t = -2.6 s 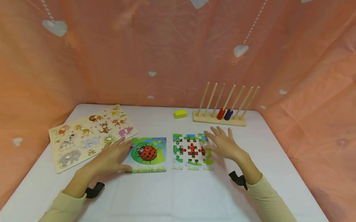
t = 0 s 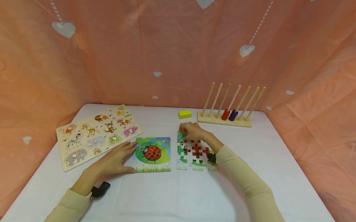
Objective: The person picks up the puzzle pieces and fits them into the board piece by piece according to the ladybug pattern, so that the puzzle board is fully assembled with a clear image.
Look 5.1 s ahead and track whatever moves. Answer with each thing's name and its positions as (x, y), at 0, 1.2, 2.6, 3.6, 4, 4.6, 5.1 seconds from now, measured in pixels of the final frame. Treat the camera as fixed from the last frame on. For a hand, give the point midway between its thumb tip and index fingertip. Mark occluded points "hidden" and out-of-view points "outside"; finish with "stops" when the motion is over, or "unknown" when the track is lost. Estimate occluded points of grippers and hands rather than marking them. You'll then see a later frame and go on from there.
green corner puzzle piece: (182, 136) (143, 143) stops
right hand: (178, 137) (143, 144) (142, 154) (142, 149) (171, 136) (193, 138) (194, 138)

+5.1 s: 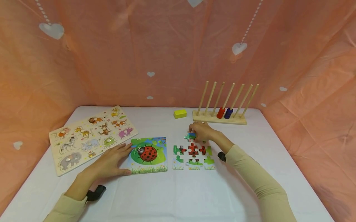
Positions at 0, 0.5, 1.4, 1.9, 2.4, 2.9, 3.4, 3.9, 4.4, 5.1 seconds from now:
blue and green edge puzzle piece: (190, 136) (190, 136) (150, 141) stops
right hand: (190, 138) (189, 136) (149, 141) (145, 144) (145, 143) (145, 143) (144, 143) (143, 151) unknown

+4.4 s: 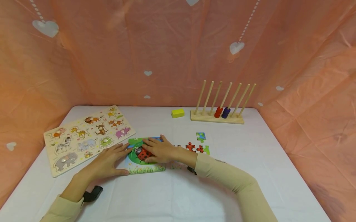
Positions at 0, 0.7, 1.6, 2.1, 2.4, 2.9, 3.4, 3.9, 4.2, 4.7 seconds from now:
blue and green corner puzzle piece: (201, 136) (201, 136) (201, 136) (200, 136) (200, 135) (202, 135) (202, 135) (173, 136) (159, 140) (156, 142)

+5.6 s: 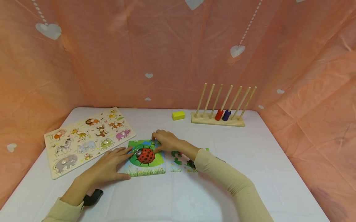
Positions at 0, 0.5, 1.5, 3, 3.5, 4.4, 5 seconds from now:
green ladybug-head puzzle piece: (176, 154) (176, 154) hidden (177, 152) (176, 151) (147, 151) (135, 155)

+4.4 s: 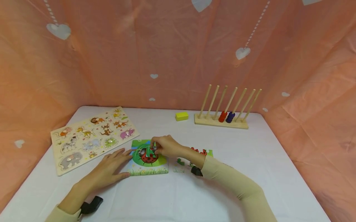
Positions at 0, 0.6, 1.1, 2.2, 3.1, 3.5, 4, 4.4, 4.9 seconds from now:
green ladybug-head puzzle piece: (150, 151) (138, 155) stops
right hand: (151, 152) (137, 158) (136, 156) (136, 174) (143, 167) (179, 151) (192, 155) (194, 155) (193, 150)

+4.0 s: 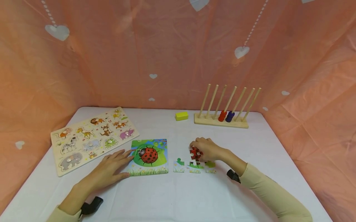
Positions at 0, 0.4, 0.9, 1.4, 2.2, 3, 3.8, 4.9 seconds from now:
red spotted puzzle piece: (195, 154) (196, 153) (195, 150) (180, 145) (151, 153) stops
right hand: (192, 155) (194, 155) (193, 149) (176, 144) (149, 154) (145, 157) (142, 158) (144, 172)

